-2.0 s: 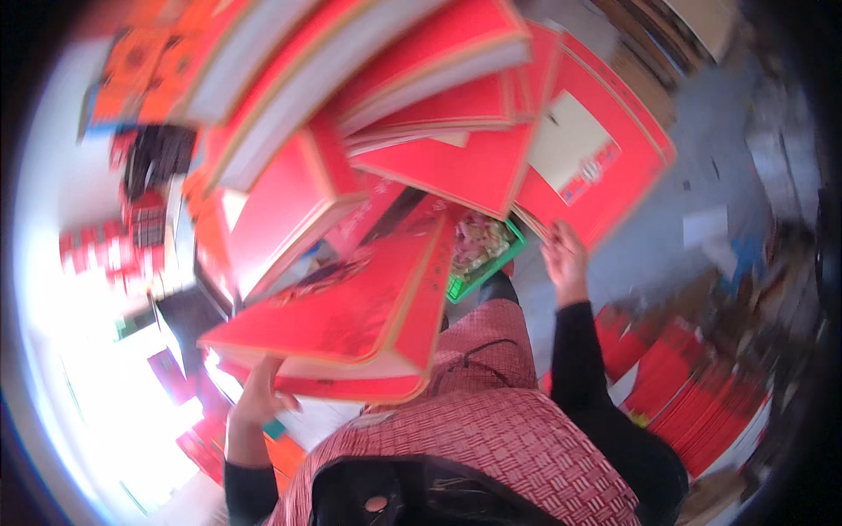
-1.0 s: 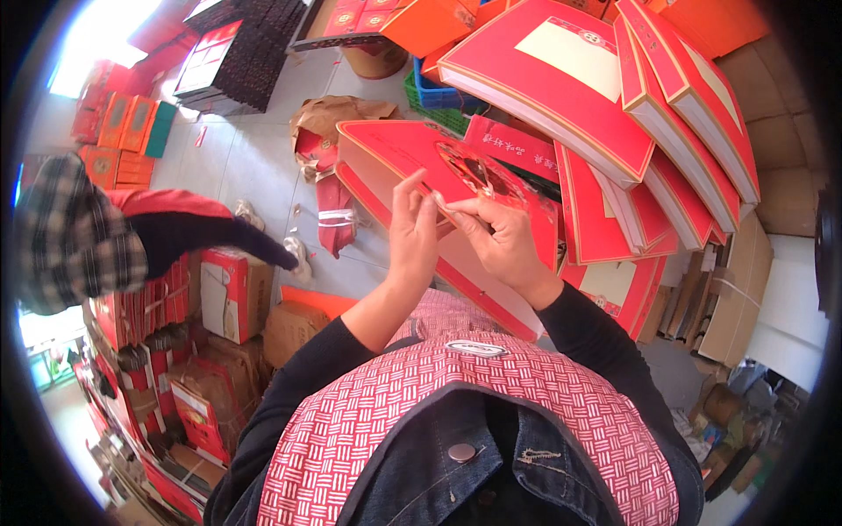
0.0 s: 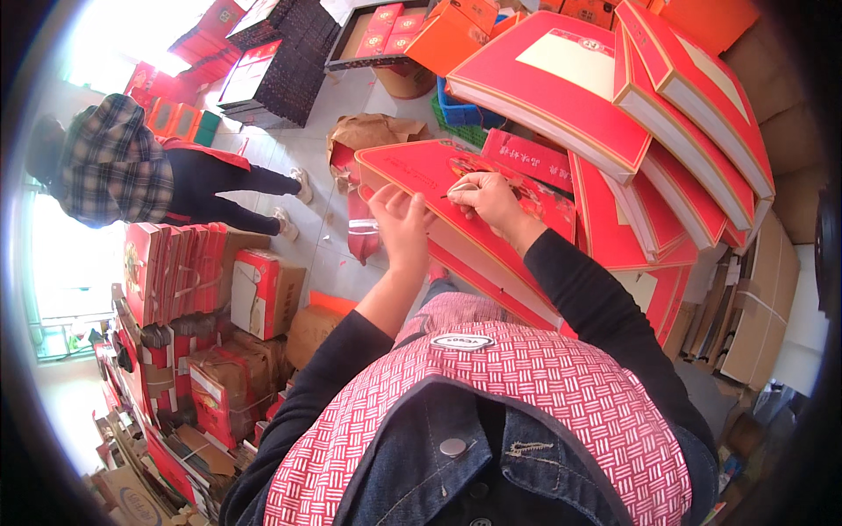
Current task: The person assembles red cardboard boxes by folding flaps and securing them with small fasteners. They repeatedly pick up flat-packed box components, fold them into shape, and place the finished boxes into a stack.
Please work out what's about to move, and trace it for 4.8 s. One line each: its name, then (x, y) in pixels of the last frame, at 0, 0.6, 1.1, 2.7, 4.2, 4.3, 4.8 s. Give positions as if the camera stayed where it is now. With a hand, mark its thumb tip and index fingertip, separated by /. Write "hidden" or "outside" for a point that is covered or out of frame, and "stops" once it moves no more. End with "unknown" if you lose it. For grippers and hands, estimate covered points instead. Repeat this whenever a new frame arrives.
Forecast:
red cardboard gift bag: (467, 224) (460, 222) (450, 209) (444, 201) (477, 197) (472, 196) (469, 204)
beige ribbon handle: (462, 192) (441, 204) hidden hidden (546, 170) (540, 175) (480, 187)
left hand: (414, 192)/(402, 187) (418, 217)/(427, 208) (429, 240)/(425, 232) (445, 196)/(449, 199) (485, 213)/(493, 212) (491, 238)/(498, 233) (476, 247)/(483, 237)
right hand: (450, 195)/(450, 197) (435, 210)/(435, 209) (435, 215)/(439, 216) (448, 190)/(462, 196) (693, 144)/(675, 126) (630, 143)/(623, 137) (501, 233)/(500, 231)

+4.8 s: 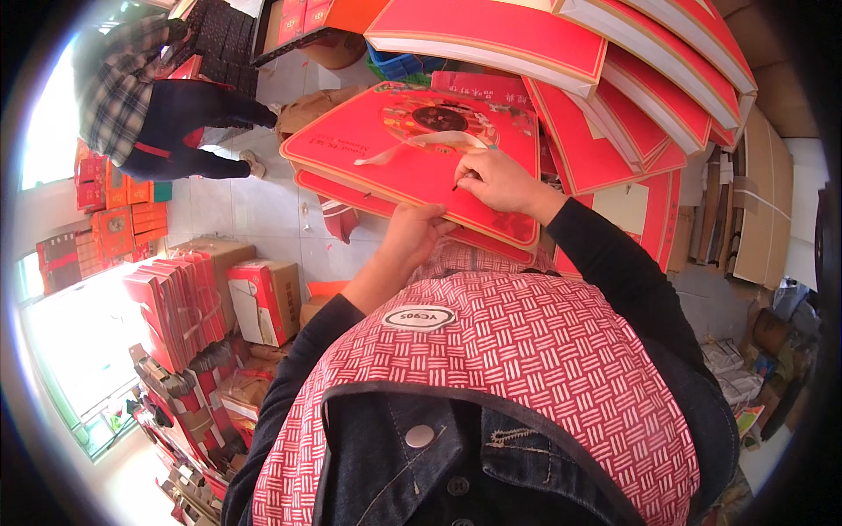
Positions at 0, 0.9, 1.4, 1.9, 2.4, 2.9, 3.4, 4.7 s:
red cardboard gift bag: (421, 160) (409, 157) (415, 147) (411, 152) (421, 163) (423, 161) (419, 160) (409, 176)
beige ribbon handle: (428, 139) (402, 156) (431, 153) (434, 142) (427, 145) (430, 147) (433, 146) (428, 135)
left hand: (441, 204)/(447, 190) (454, 213)/(457, 198) (457, 211)/(462, 199) (468, 217)/(463, 195) (452, 209)/(457, 194) (450, 212)/(458, 201) (452, 213)/(460, 201) (443, 166)/(447, 172)
right hand: (463, 182)/(462, 180) (463, 212)/(471, 204) (471, 208)/(474, 206) (473, 198)/(480, 194) (470, 197)/(466, 194) (467, 209)/(465, 205) (474, 227)/(466, 202) (493, 138)/(494, 126)

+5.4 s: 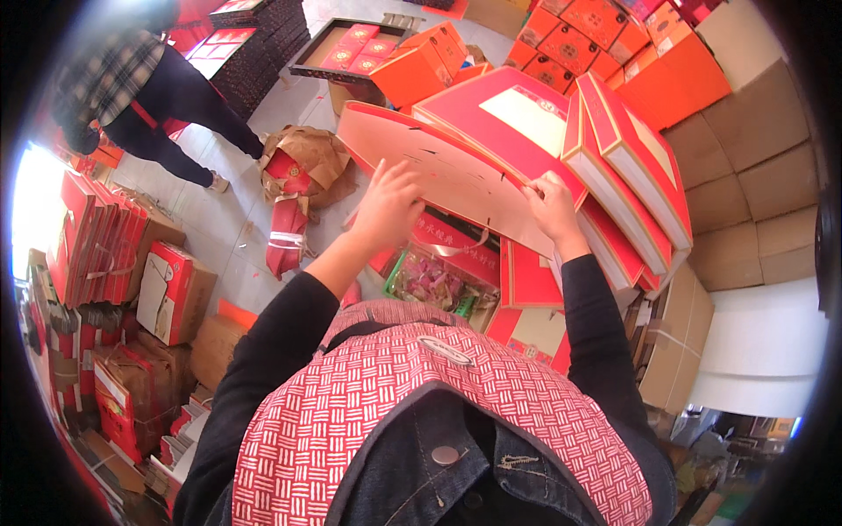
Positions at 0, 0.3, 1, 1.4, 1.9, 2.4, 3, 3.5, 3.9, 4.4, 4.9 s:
red cardboard gift bag: (454, 178) (448, 171) (454, 163) (390, 195) (278, 207) (282, 207) (287, 223) (303, 228) (309, 288) (253, 300) (141, 240)
beige ribbon handle: (458, 250) (453, 247) (444, 215) hidden hidden hidden hidden hidden hidden hidden hidden
beige ribbon handle: hidden hidden hidden (365, 143) (250, 155) (243, 146) (238, 169) (244, 179) (259, 264) (206, 303) (95, 259)
left hand: (417, 206)/(422, 189) (400, 199)/(405, 191) (391, 139)/(411, 117) (316, 206)/(320, 195) (203, 218)/(201, 210) (204, 216)/(200, 208) (220, 254)/(216, 249) (236, 263)/(230, 251) (279, 341)/(275, 336) (241, 370)/(239, 359) (90, 303)/(86, 296)
right hand: (525, 189)/(529, 191) (532, 172)/(537, 177) (527, 177)/(531, 179) (524, 156)/(530, 146) (260, 211)/(253, 189) (238, 205)/(218, 194) (241, 251)/(246, 256) (253, 273)/(250, 271) (281, 338)/(280, 336) (249, 371)/(256, 356) (145, 316)/(143, 309)

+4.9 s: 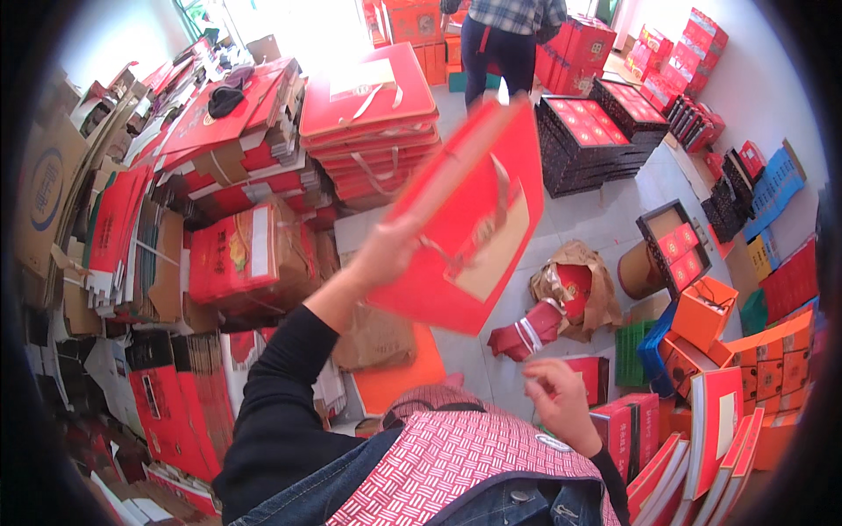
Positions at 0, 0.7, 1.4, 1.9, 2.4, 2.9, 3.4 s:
red cardboard gift bag: (467, 224) (376, 110) (350, 75) stops
beige ribbon handle: (487, 230) (368, 98) hidden hidden hidden hidden hidden
bunch of beige ribbon handles: hidden hidden hidden hidden hidden (567, 445) (588, 470)
left hand: (416, 241)/(420, 228) (410, 121)/(401, 121) (495, 343)/(492, 350) (427, 408)/(417, 408) (398, 480)/(389, 480) (366, 485)/(358, 486) (572, 460)/(570, 470)
right hand: (533, 384)/(532, 373) (536, 398)/(536, 399) (562, 453)/(559, 457) (574, 501)/(568, 504) (557, 469)/(557, 467) (560, 441)/(559, 443) (582, 479)/(578, 479)

